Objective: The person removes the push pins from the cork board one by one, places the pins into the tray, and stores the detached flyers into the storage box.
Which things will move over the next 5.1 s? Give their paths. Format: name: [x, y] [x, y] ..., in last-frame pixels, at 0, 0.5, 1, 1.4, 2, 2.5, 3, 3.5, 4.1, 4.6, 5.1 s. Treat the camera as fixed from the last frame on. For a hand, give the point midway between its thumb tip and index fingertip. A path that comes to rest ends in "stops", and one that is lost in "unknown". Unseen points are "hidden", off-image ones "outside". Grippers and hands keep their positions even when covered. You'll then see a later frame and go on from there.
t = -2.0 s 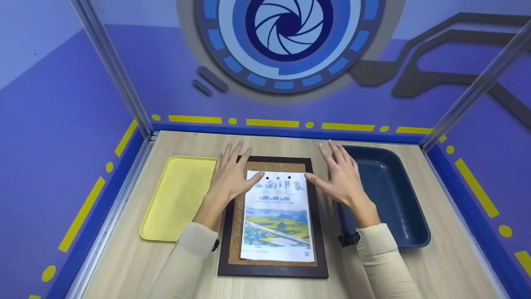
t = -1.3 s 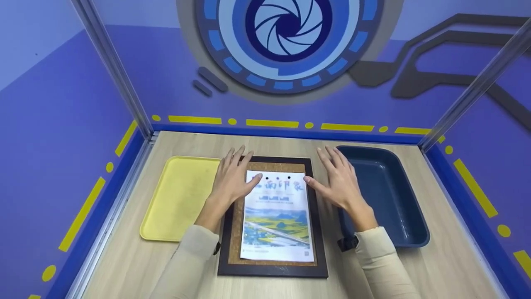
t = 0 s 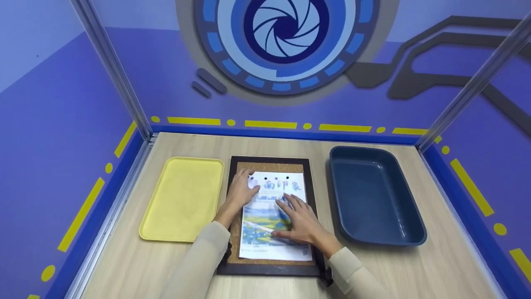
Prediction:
small metallic push pin: [253, 178] [253, 178] [252, 178] [252, 178] [252, 178] [252, 178] [252, 178] [252, 177] [252, 178] [247, 172] [227, 169]
left hand: [260, 181] [256, 181] [255, 181] [255, 180] [254, 180] [255, 179] [255, 180] [255, 179] [254, 180] [250, 174] [231, 172]

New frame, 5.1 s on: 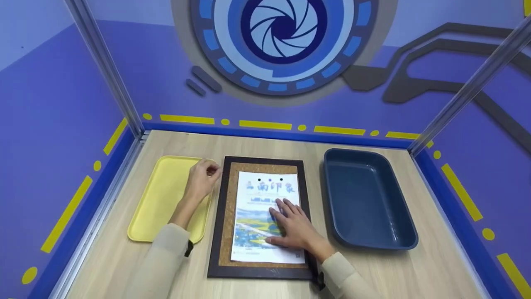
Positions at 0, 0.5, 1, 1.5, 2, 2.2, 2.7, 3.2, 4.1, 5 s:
small metallic push pin: [221, 169] [205, 178] [201, 188] [201, 188] [201, 189] [201, 189] [200, 189] [201, 189] hidden [200, 191]
left hand: [224, 173] [208, 181] [204, 189] [204, 191] [204, 191] [204, 191] [204, 191] [204, 190] [241, 179] [262, 176]

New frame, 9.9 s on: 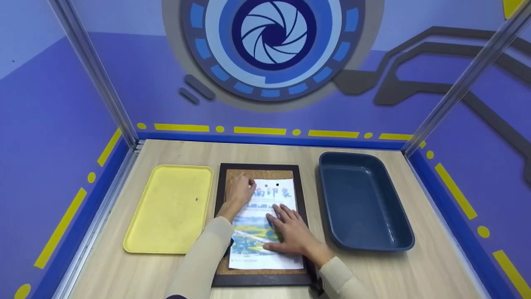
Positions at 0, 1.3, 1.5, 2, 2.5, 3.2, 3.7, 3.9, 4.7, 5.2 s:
black push pin: [255, 184] [262, 172] [256, 169] [233, 173] [205, 183] [197, 192] [197, 192] stops
left hand: [258, 187] [264, 175] [259, 173] [236, 176] [209, 185] [200, 194] [201, 195] [201, 196] [226, 185] [253, 186]

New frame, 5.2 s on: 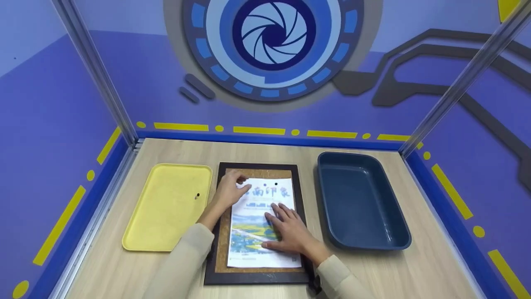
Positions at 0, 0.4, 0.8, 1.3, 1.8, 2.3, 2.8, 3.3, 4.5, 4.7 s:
left hand: [252, 185] [265, 185] stops

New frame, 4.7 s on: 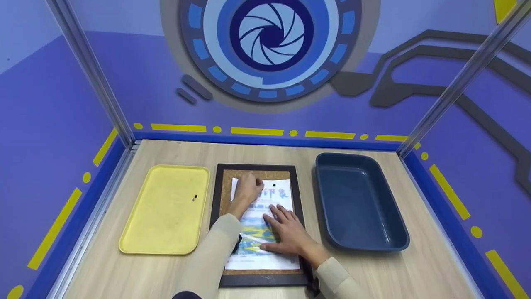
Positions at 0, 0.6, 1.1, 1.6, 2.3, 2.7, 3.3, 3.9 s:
silver push pin: [262, 184] [261, 182] [259, 180] [252, 176] [207, 174] [192, 181] [185, 189] [187, 192]
left hand: [265, 187] [264, 184] [262, 183] [255, 179] [210, 177] [195, 184] [190, 192] [191, 194]

